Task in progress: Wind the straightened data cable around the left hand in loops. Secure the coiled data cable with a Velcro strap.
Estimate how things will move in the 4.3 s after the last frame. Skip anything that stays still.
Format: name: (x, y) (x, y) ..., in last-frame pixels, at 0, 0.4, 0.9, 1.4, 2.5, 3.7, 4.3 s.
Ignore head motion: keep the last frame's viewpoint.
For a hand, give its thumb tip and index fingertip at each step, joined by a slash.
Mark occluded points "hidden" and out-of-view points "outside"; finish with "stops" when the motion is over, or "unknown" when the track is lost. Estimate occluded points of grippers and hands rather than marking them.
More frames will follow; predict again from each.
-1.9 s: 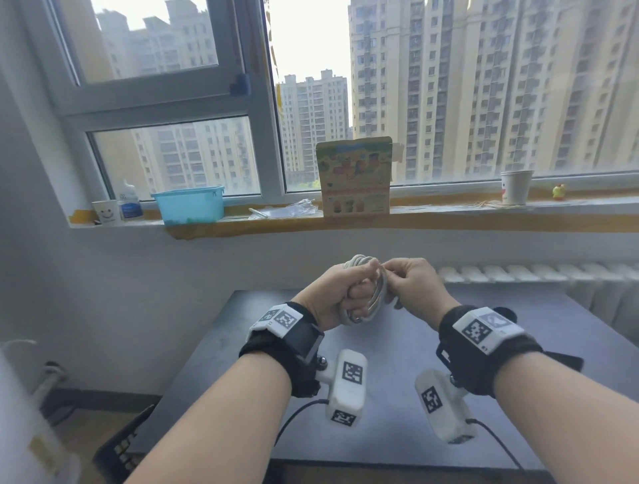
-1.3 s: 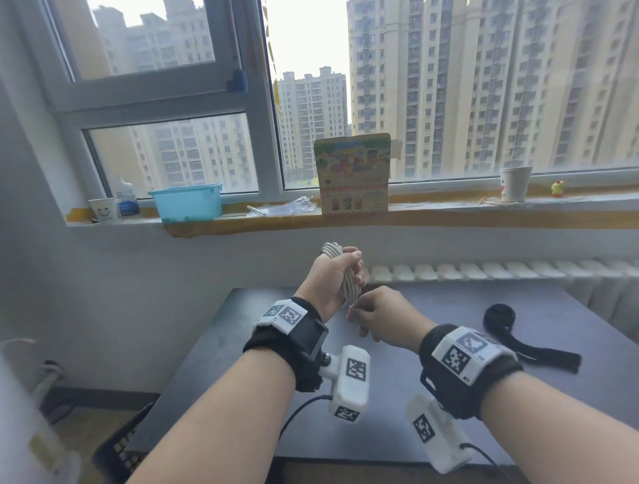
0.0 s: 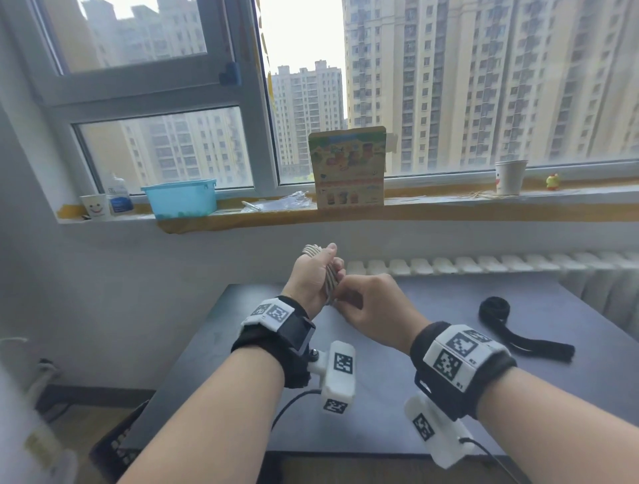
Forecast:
white coiled data cable: (326, 272) (341, 285) (346, 298) (350, 288) (369, 291) (380, 324) (370, 326)
black Velcro strap: (519, 339) (519, 339) (519, 339) (519, 339) (519, 339) hidden (390, 315)
left hand: (333, 247)/(331, 256) (346, 249)/(351, 274) (360, 254)/(349, 288) (331, 241)/(338, 275) (356, 283)/(366, 283) (371, 317)/(372, 324) (381, 315)/(375, 328)
right hand: (338, 301)/(336, 302) (326, 311)/(343, 257) (330, 321)/(346, 238) (353, 286)/(337, 279) (375, 278)/(374, 278) (458, 317)/(465, 307) (391, 328)/(385, 324)

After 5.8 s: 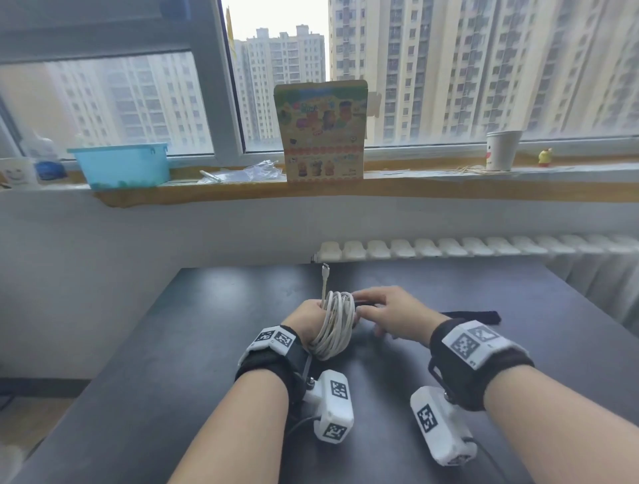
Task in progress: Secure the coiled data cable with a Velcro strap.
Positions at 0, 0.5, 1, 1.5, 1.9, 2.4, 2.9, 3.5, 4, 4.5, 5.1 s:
white coiled data cable: (335, 323) (355, 332) (335, 323) (355, 307) (364, 316) (357, 321) (350, 328) (347, 333) (348, 331) (354, 331) (360, 343)
black Velcro strap: (454, 315) (444, 298) (424, 329) (376, 345) (402, 357) (399, 359) (397, 363) (393, 372) (387, 371) (378, 374) (372, 302)
left hand: (362, 314)/(350, 322) (369, 317)/(354, 325) (335, 305)/(327, 307) (339, 284)/(339, 284) (355, 285)/(361, 266) (353, 301)/(350, 299) (351, 321)/(356, 289) (335, 314)/(357, 297) (351, 315)/(360, 293) (364, 308)/(363, 298) (373, 318)/(373, 318)
right hand: (362, 308)/(350, 300) (374, 310)/(372, 323) (382, 289)/(388, 304) (366, 270)/(362, 269) (376, 280)/(363, 268) (352, 296)/(358, 288) (360, 299)/(362, 293) (348, 327)/(353, 309) (353, 301)/(354, 306) (359, 280)/(357, 288) (378, 260)/(377, 268)

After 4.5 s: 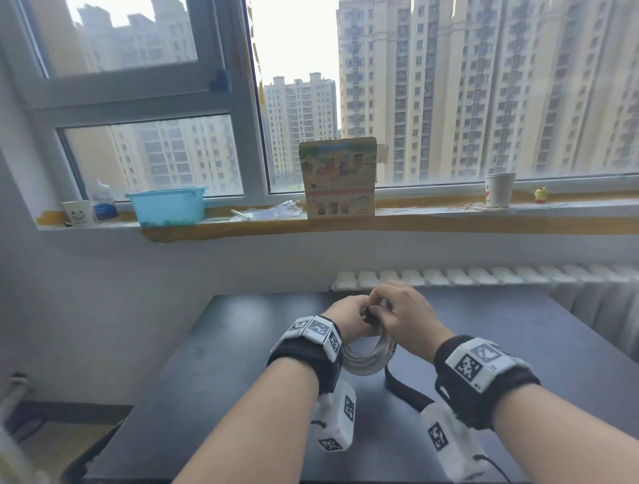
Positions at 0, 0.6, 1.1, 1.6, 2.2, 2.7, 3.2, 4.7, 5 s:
white coiled data cable: (369, 349) (375, 360) (370, 361) (364, 357) (381, 356) (378, 338) (366, 349) (376, 342) (373, 340)
black Velcro strap: (389, 374) (383, 318) (377, 345) (369, 337) (387, 313) (381, 308) (378, 312) (385, 334) (386, 330)
left hand: (378, 329)/(377, 321) (386, 337)/(386, 338) (367, 338)/(372, 336) (366, 332)/(374, 335) (398, 316)/(394, 323) (383, 292)/(384, 301) (379, 309)/(367, 310) (390, 292)/(376, 299) (387, 289)/(373, 296)
right hand: (373, 305)/(371, 311) (389, 288)/(388, 294) (369, 320)/(370, 316) (376, 327)/(369, 325) (387, 301)/(393, 309) (396, 313)/(389, 321) (388, 308)/(386, 297) (383, 320)/(379, 312) (377, 321)/(369, 305)

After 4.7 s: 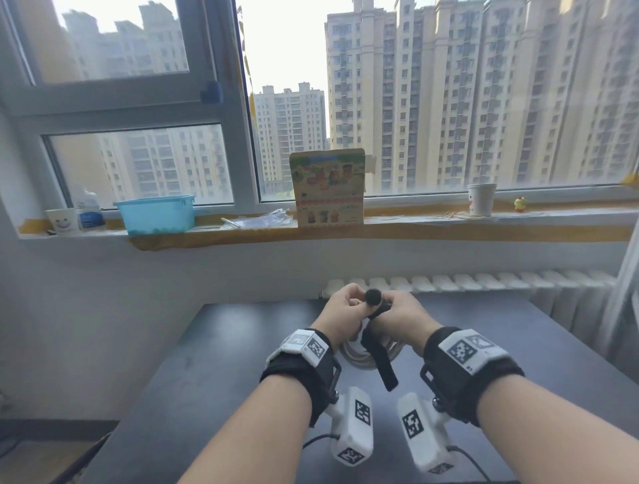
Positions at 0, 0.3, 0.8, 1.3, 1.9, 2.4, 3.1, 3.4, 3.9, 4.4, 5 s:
white coiled data cable: (365, 347) (363, 345) (365, 351) (361, 344) (342, 334) (346, 327) (355, 330) (363, 336) (364, 340) (366, 352) (357, 343)
black Velcro strap: (374, 339) (376, 335) (371, 324) (362, 308) (339, 308) (365, 305) (357, 306) (365, 304) (365, 303) (377, 315) (355, 307)
left hand: (379, 299)/(366, 306) (376, 295)/(363, 302) (375, 304)/(370, 310) (358, 304)/(350, 309) (336, 301)/(332, 301) (344, 285)/(335, 293) (357, 284)/(353, 289) (367, 285)/(360, 291) (370, 292)/(357, 300) (378, 307)/(365, 314) (350, 299)/(350, 305)
right hand: (372, 326)/(368, 318) (367, 327)/(359, 311) (380, 313)/(379, 295) (374, 308)/(383, 274) (367, 305)/(355, 313) (364, 302)/(371, 292) (359, 302)/(372, 288) (361, 312)/(366, 313) (360, 319)/(352, 322) (379, 310)/(379, 299) (357, 316)/(356, 310)

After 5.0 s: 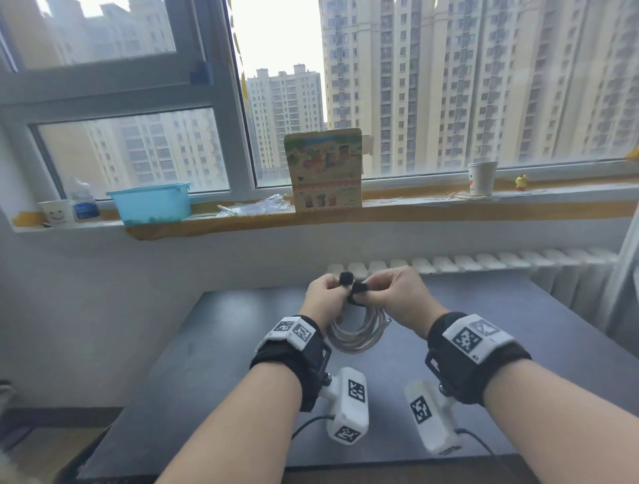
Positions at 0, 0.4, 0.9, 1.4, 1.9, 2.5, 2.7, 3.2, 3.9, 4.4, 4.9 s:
white coiled data cable: (356, 325) (356, 325) (364, 323) (361, 324) (357, 317) (377, 325) (368, 326) (360, 330) (336, 332) (347, 318) (364, 325)
black Velcro strap: (353, 289) (352, 299) (366, 288) (365, 293) (356, 289) (371, 302) (359, 303) (348, 310) (343, 325) (351, 301) (364, 299)
left hand: (349, 282)/(349, 288) (357, 280)/(344, 290) (366, 279)/(353, 287) (364, 289)/(348, 290) (356, 288)/(350, 287) (370, 292)/(378, 290) (360, 288)/(363, 287) (354, 293)/(356, 301) (352, 313)/(346, 308) (352, 286)/(355, 300) (356, 290)/(359, 298)
right hand: (356, 298)/(355, 292) (364, 295)/(354, 291) (359, 309)/(368, 301) (378, 294)/(358, 302) (356, 294)/(357, 298) (367, 315)/(368, 305) (358, 320)/(355, 304) (359, 318)/(356, 306) (367, 330)/(345, 312) (358, 312)/(355, 296) (365, 301)/(370, 291)

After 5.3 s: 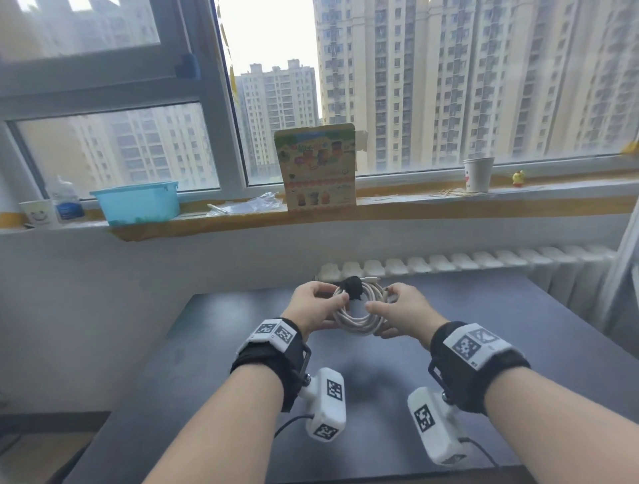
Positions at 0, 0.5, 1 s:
left hand: (347, 297)/(341, 292) (337, 303)/(335, 293) (336, 308)/(331, 302)

